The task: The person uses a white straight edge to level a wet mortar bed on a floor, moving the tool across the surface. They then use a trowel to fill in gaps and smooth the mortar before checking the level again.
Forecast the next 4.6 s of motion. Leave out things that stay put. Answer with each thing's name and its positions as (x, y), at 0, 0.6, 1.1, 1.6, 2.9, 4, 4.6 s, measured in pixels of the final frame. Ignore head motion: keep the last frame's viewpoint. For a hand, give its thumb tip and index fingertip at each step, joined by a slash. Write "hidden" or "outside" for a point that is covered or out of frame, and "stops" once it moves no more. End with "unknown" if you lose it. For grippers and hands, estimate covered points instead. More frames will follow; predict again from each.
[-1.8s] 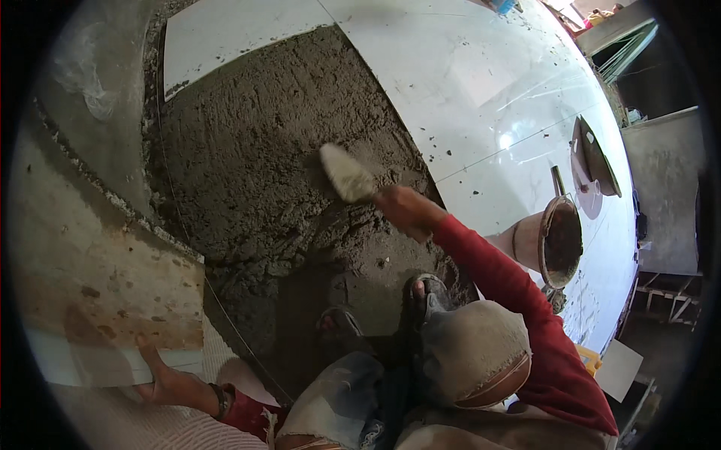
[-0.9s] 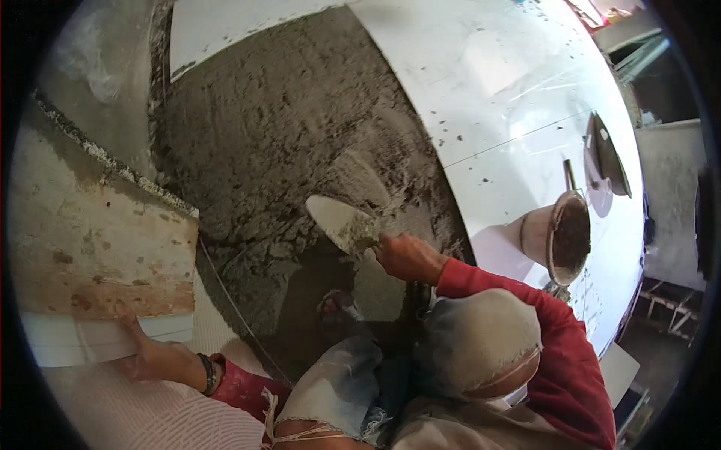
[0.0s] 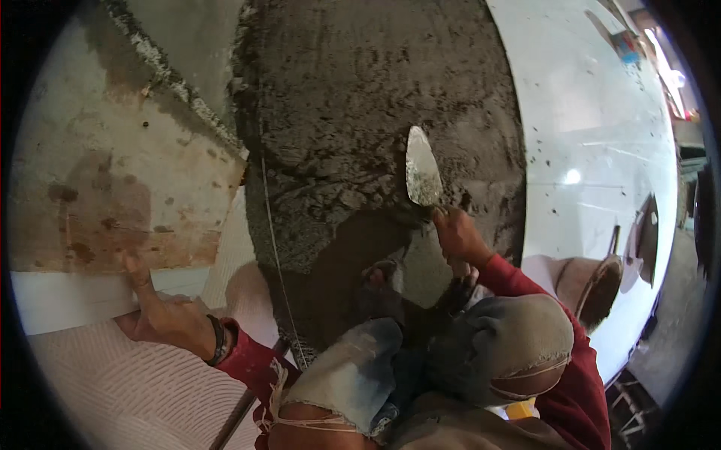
metal trowel with wooden handle: (424, 178) (441, 197) (416, 148) (366, 211) (320, 239) (375, 69) (348, 178)
long white straight edge board: (113, 197) (121, 183) (111, 164) (90, 192) (98, 179) (114, 193) (95, 217)
left hand: (136, 260)/(112, 257) (145, 244)/(133, 245) (152, 228)/(124, 229) (133, 237)/(112, 238) (136, 219)/(116, 224) (156, 245)/(135, 242) (136, 260)/(124, 266)
right hand: (439, 214)/(443, 222) (459, 233)/(454, 235) (444, 195)/(445, 193) (404, 251)/(404, 241) (364, 234)/(358, 221) (423, 146)/(425, 128) (408, 217)/(404, 194)

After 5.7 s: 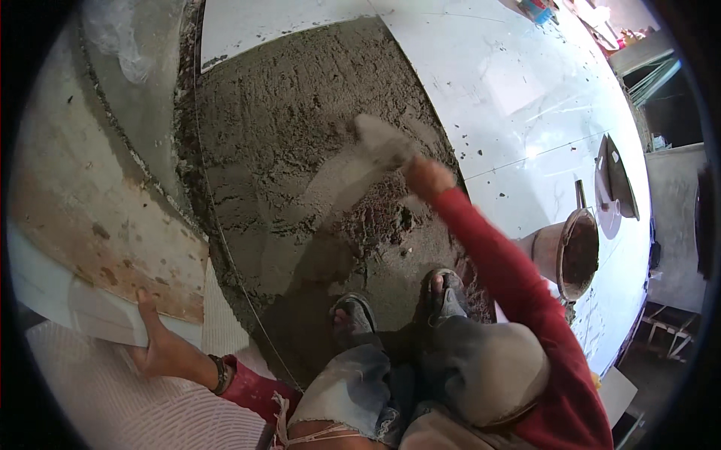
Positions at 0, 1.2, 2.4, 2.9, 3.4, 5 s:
metal trowel with wooden handle: (388, 145) (387, 165) (326, 214) (512, 187) (521, 194) (521, 194)
long white straight edge board: (96, 253) (102, 248) (70, 200) (199, 79) (333, 65) (304, 4)
left hand: (136, 294)/(131, 302) (141, 305)/(138, 316) (145, 287)/(133, 290) (169, 172)/(147, 164) (240, 111)/(253, 87) (211, 27)/(211, 11)
right hand: (404, 173)/(411, 165) (407, 210)/(411, 204) (355, 240)/(359, 242) (516, 210)/(522, 210) (468, 55)/(465, 39) outside

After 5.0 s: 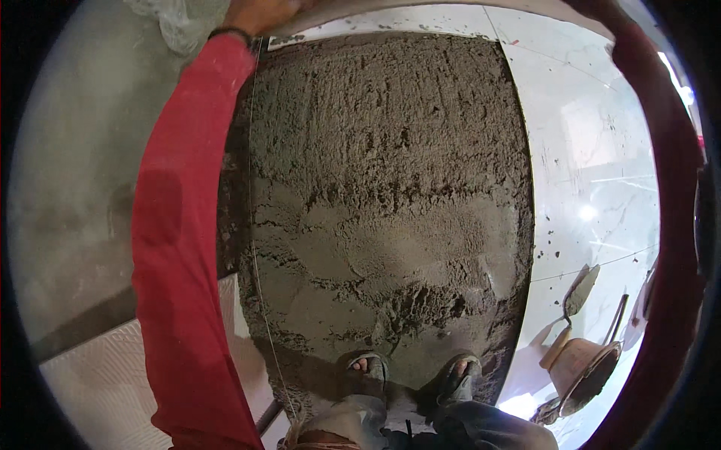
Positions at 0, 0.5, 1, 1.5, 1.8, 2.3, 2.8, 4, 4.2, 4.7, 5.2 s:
long white straight edge board: (434, 2) (346, 18) (446, 23) (437, 173) (469, 167) (487, 176) (485, 138) (484, 311) (481, 221) (476, 303) (474, 310)
left hand: outside (285, 23)/(279, 10) (310, 22)/outside (311, 191)/(307, 155) (311, 179)/(313, 147) (312, 187)/(322, 153) (279, 158)/(267, 120) (321, 326)/(336, 308) (305, 239)/(322, 219) (314, 325)/(324, 310) (315, 325)/(327, 313)

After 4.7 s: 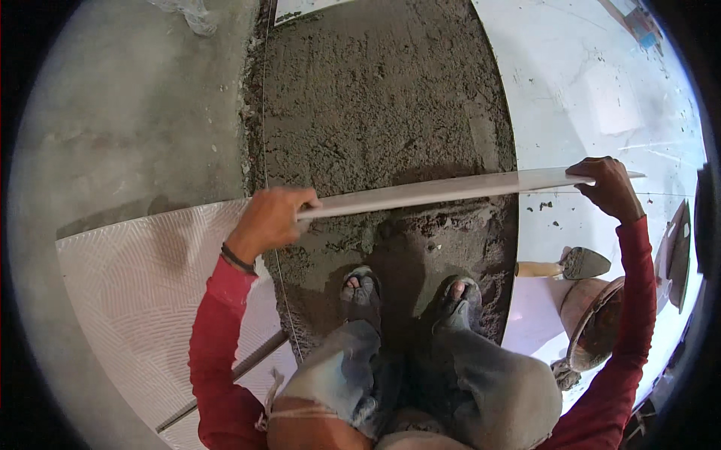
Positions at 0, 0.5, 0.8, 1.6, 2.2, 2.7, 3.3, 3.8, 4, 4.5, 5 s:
long white straight edge board: (445, 190) (445, 203) (426, 125) (456, 237) (410, 257) (405, 244) (419, 14) outside outside (425, 31) (469, 175)
left hand: (302, 216)/(310, 200) (303, 217)/(312, 204) (292, 158)/(294, 140) (298, 238)/(300, 218) (293, 268)/(302, 250) (297, 263)/(298, 246) (299, 40)/(301, 24) (308, 14)/outside (308, 12)/outside (309, 59)/(311, 43) (321, 194)/(328, 176)
right hand: (582, 184)/(574, 170) (581, 194)/(573, 183) (566, 140)/(557, 125) (586, 223)/(576, 206) (582, 228)/(568, 211) (573, 225)/(558, 211) (541, 30)/(537, 17) (520, 2)/outside outside (540, 44)/(532, 32) (573, 183)/(564, 171)

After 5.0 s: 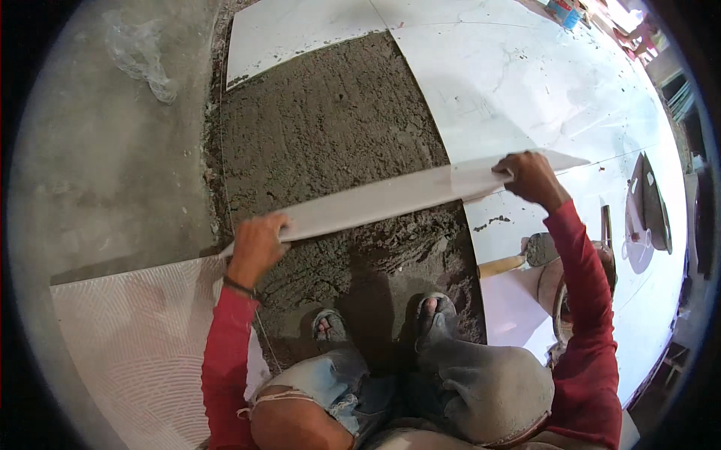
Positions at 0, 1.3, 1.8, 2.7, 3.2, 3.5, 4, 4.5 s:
metal trowel with wooden handle: (535, 252) (535, 252) (535, 252) (542, 247) (386, 261) (370, 267) (415, 253) (424, 253)
long white straight edge board: (397, 196) (389, 172) (552, 75) (522, 122) stops
left hand: (283, 242)/(286, 225) (185, 234)/(189, 202) (237, 278)/(231, 270) (273, 306)/(265, 296) (284, 318)/(280, 307) (286, 349)/(286, 342) (331, 338)/(328, 329) (310, 318)/(309, 309)
right hand: (509, 178)/(498, 171) (543, 185)/(534, 162) (589, 122)/(597, 118) (517, 259)/(529, 259) (411, 302)/(417, 287) (399, 295)/(404, 284) (424, 298)/(432, 284) (433, 306)/(439, 299)

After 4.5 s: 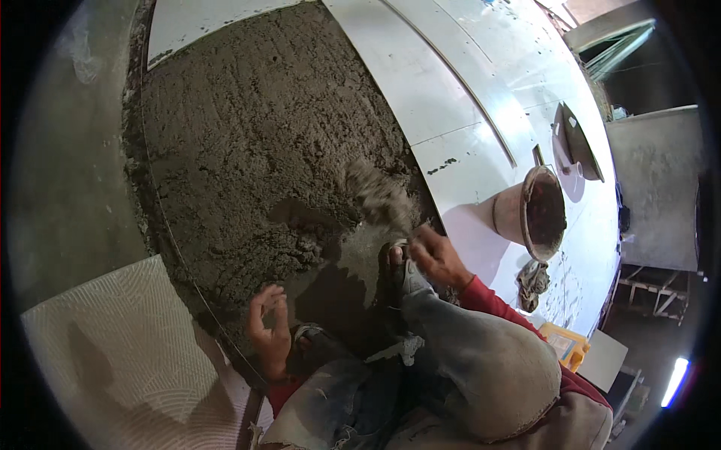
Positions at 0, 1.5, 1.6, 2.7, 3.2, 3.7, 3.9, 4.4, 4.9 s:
metal trowel with wooden handle: (385, 200) (280, 227) (277, 230) (207, 237) (269, 259) (346, 204) (377, 190) (272, 200) (368, 153)
left hand: (282, 300)/(277, 290) (247, 328)/(236, 320) (241, 329)/(228, 321) (239, 341)/(230, 336) (239, 336)/(231, 333) (224, 327)/(208, 318) (227, 362)/(214, 351) (241, 361)/(230, 346) (257, 354)/(249, 340)
right hand: (408, 252)/(409, 246) (310, 250)/(316, 240) (304, 252)/(309, 242) (241, 234)/(238, 228) (317, 272)/(316, 262) (379, 226)/(381, 224) (385, 224)/(388, 221) (310, 221)/(314, 215) (371, 187)/(374, 191)

